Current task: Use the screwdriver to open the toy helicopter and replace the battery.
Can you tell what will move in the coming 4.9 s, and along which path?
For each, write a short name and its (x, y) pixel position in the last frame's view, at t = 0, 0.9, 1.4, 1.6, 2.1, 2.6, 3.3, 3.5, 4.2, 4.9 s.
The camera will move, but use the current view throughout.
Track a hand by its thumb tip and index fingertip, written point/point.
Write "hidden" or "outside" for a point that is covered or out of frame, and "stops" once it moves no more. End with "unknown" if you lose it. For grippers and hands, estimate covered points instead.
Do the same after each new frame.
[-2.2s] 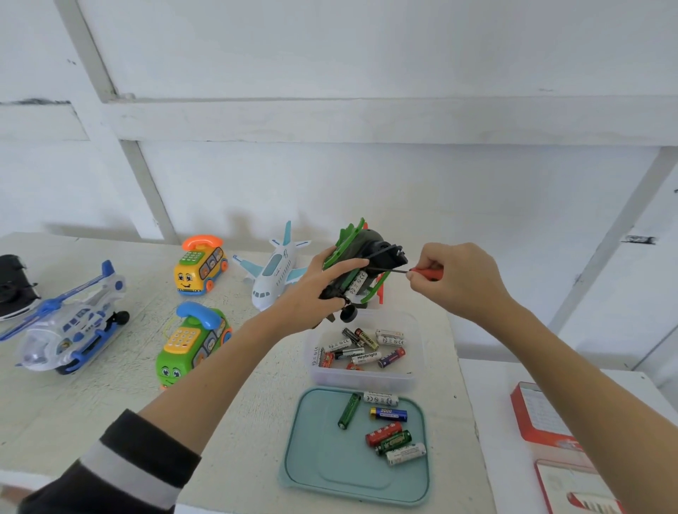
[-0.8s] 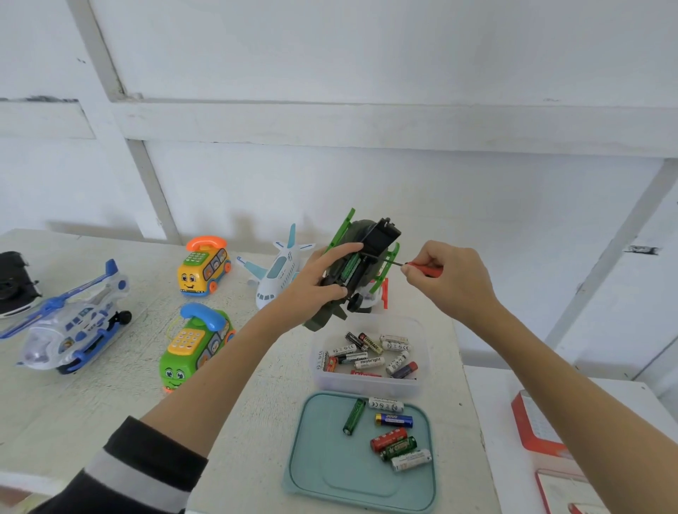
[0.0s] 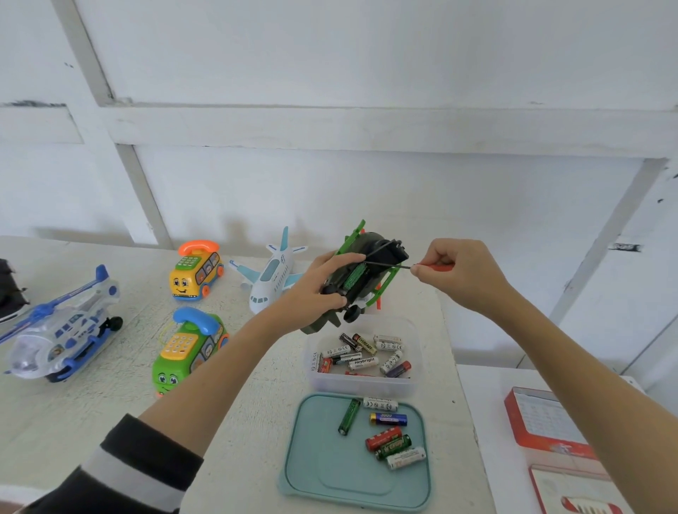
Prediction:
dark green toy helicopter: (360, 270) (357, 271) (360, 270) (360, 271) (356, 252) (343, 252) (354, 258) (360, 265) (364, 272) (304, 253)
red-handled screwdriver: (416, 267) (413, 276) (406, 276) (411, 274) (396, 290) (368, 299) (385, 263) (394, 269) (418, 292) (357, 282)
green AA battery: (355, 277) (371, 329) (380, 360) stops
white AA battery: hidden (347, 279) (350, 282) (352, 283) (348, 264) (338, 260) (346, 272) (352, 280) (363, 293) hidden
left hand: (341, 297)/(364, 257) (337, 296)/(363, 255) (339, 299)/(367, 257) (343, 300)/(367, 258) (340, 287)/(358, 240) (337, 282)/(346, 231) (335, 291)/(361, 246) (340, 297)/(370, 255) (340, 299)/(373, 267) (301, 282)/(296, 233)
right hand: (411, 266)/(427, 276) (407, 272)/(419, 280) (404, 269)/(414, 277) (408, 268)/(422, 277) (394, 281)/(407, 288) (380, 297)/(395, 304) (397, 260)/(409, 266) (403, 265)/(414, 271) (425, 286)/(438, 292) (379, 275)/(386, 285)

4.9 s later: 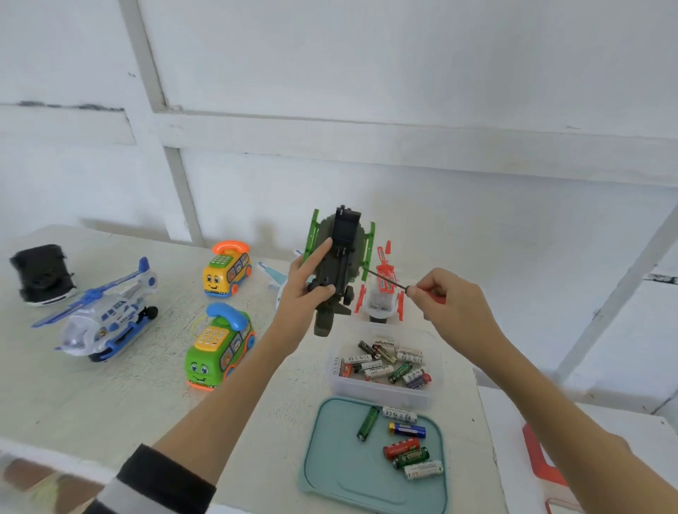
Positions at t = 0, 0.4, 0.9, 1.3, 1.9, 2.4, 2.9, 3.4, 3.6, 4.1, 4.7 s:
dark green toy helicopter: (338, 260) (246, 262) (221, 291) (258, 279) (359, 277) (334, 276) (334, 273) (336, 272) (338, 270) (342, 275) (346, 276)
red-handled screwdriver: (409, 289) (271, 366) (213, 442) (205, 429) stops
green AA battery: (369, 423) (369, 423) (369, 423) (369, 423) (366, 430) (371, 296) hidden hidden hidden (344, 285) (347, 282)
left hand: (333, 287)/(332, 241) (248, 291)/(235, 239) (216, 329)/(209, 270) (253, 316)/(248, 258) (354, 308)/(352, 254) (336, 300)/(330, 249) (343, 300)/(334, 247) (344, 300)/(338, 248) (344, 298)/(338, 248) (346, 305)/(344, 253) (348, 307)/(347, 256)
right hand: (410, 287)/(416, 297) (316, 354)/(312, 348) (268, 400)/(263, 395) (291, 398)/(281, 387) (370, 431)/(352, 427) (376, 288)/(368, 278) (344, 276)/(345, 276) (347, 282)/(342, 281) (346, 281)/(340, 272) (343, 286)/(360, 293) (354, 281)/(361, 289)

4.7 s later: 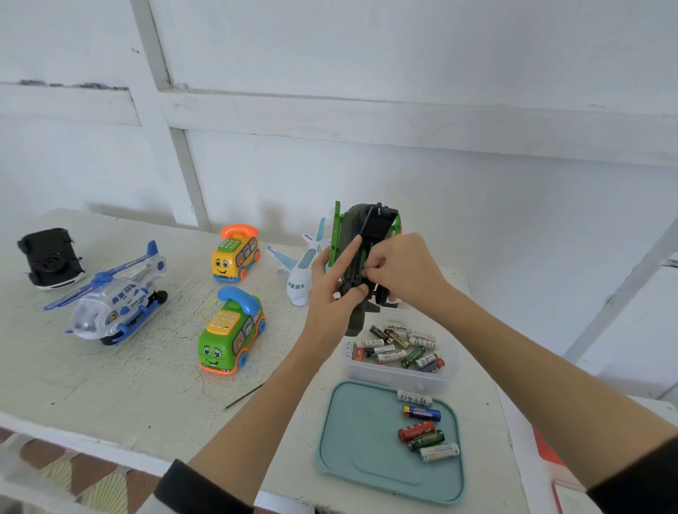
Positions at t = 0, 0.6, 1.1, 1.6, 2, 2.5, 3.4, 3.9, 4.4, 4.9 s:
dark green toy helicopter: (361, 259) (358, 262) (352, 266) (337, 264) (338, 269) (339, 272) (345, 264) (347, 265) (352, 266) (345, 275)
green AA battery: (360, 265) (355, 269) (350, 274) (335, 271) hidden hidden hidden hidden (350, 275) (343, 282)
blue AA battery: (422, 412) (422, 412) (409, 406) (386, 302) (353, 262) (356, 278) (354, 274) (355, 270) (359, 271) (353, 283)
red AA battery: (416, 430) (416, 430) (416, 430) (416, 430) (416, 430) (416, 430) (416, 430) (416, 430) (416, 430) (408, 417)
left hand: (363, 290)/(362, 238) (357, 290)/(355, 239) (353, 295)/(349, 244) (337, 292)/(331, 238) (343, 295)/(340, 242) (342, 299)/(339, 248) (346, 291)/(346, 240) (348, 292)/(346, 242) (352, 290)/(353, 238) (340, 304)/(336, 254)
right hand: (369, 264)/(376, 272) (409, 408)/(399, 401) (395, 405)/(397, 401) (395, 292)/(391, 287) (353, 265)/(352, 254) (349, 281)/(338, 278) (349, 276)/(338, 262) (349, 277)/(340, 258) (357, 278)/(345, 256) (404, 402)/(395, 398)

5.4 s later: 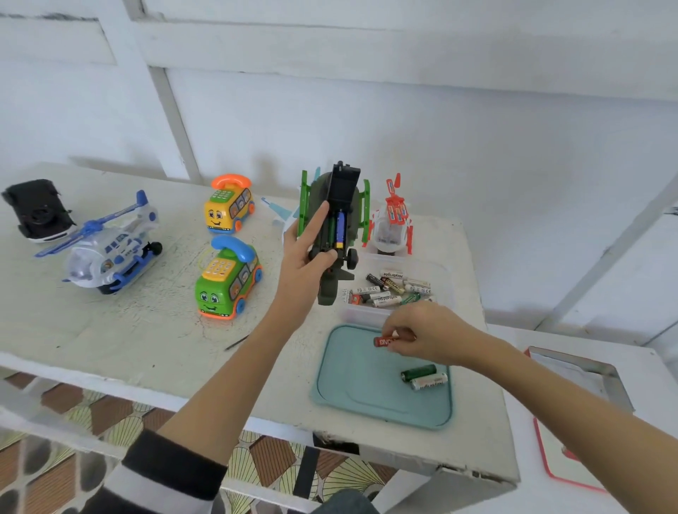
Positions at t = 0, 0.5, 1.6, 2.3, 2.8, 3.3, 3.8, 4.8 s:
dark green toy helicopter: (334, 225) (325, 216) (333, 218) (317, 206) (316, 208) (316, 203) (313, 201) (314, 193)
blue AA battery: (340, 230) (332, 220) (342, 234) (328, 209) (325, 217) (325, 211) (322, 208) (322, 195)
red AA battery: (390, 339) (356, 217) (331, 222) (314, 206) (313, 211) (311, 204) (309, 202) (309, 193)
left hand: (328, 254)/(324, 201) (324, 244)/(313, 191) (333, 248)/(325, 192) (324, 236)/(311, 181) (320, 241)/(311, 182) (317, 236)/(307, 179) (315, 234)/(302, 179) (319, 228)/(308, 169)
right hand: (386, 339)/(382, 335) (360, 214)/(342, 210) (333, 216)/(335, 210) (330, 172)/(336, 143) (315, 194)/(332, 159) (318, 194)/(330, 158) (319, 197)/(316, 181) (341, 133)/(338, 114)

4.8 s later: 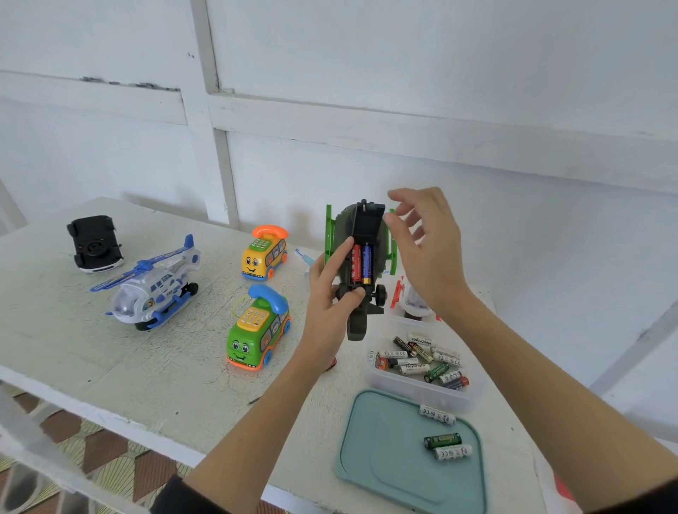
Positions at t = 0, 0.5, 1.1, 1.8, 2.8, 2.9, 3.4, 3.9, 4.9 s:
dark green toy helicopter: (359, 261) (355, 260) (346, 256) (347, 255) (271, 260) (267, 258) (274, 248) (303, 244) (314, 250)
red-handled screwdriver: (328, 366) (328, 366) (328, 366) (328, 366) (297, 378) (297, 378) (316, 347) (385, 260) (378, 259)
left hand: (360, 294)/(355, 239) (363, 285)/(344, 236) (353, 283)/(338, 236) (345, 286)/(340, 238) (284, 290)/(259, 249) (282, 290)/(256, 249) (289, 278)/(265, 236) (317, 271)/(299, 230) (329, 280)/(314, 236)
right hand: (390, 212)/(389, 195) (378, 233)/(369, 226) (363, 267)/(355, 261) (361, 267)/(355, 262) (324, 366)/(303, 358) (318, 372)/(299, 359) (332, 342)/(328, 336) (390, 262)/(380, 258) (381, 255)/(377, 257)

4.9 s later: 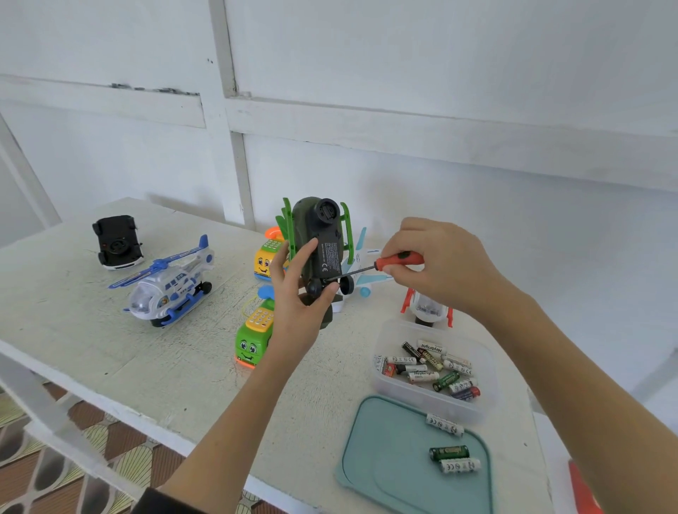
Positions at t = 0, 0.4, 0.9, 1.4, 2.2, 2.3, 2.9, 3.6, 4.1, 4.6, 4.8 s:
dark green toy helicopter: (320, 252) (321, 254) (319, 255) (323, 254) (324, 253) (326, 255) (322, 260) (295, 249) (245, 262) (248, 280) (248, 279)
red-handled screwdriver: (379, 264) (370, 265) (370, 253) (367, 253) (375, 248) (371, 256) (369, 261) (364, 265) (337, 343) (325, 379) (325, 378)
left hand: (336, 283)/(320, 238) (335, 282)/(321, 237) (337, 282)/(320, 240) (339, 283)/(322, 240) (337, 283)/(321, 238) (336, 286)/(323, 241) (331, 291)/(317, 246) (305, 282)/(286, 236) (258, 297)/(237, 250) (259, 313)/(241, 266) (261, 313)/(243, 266)
right hand: (387, 259)/(383, 261) (365, 238)/(368, 248) (358, 252)/(355, 250) (358, 241)/(355, 231) (353, 239)/(354, 223) (351, 220)/(361, 233) (368, 252)/(361, 246) (376, 258)/(361, 256) (352, 342)/(339, 339) (337, 373)/(327, 370) (337, 373)/(326, 365)

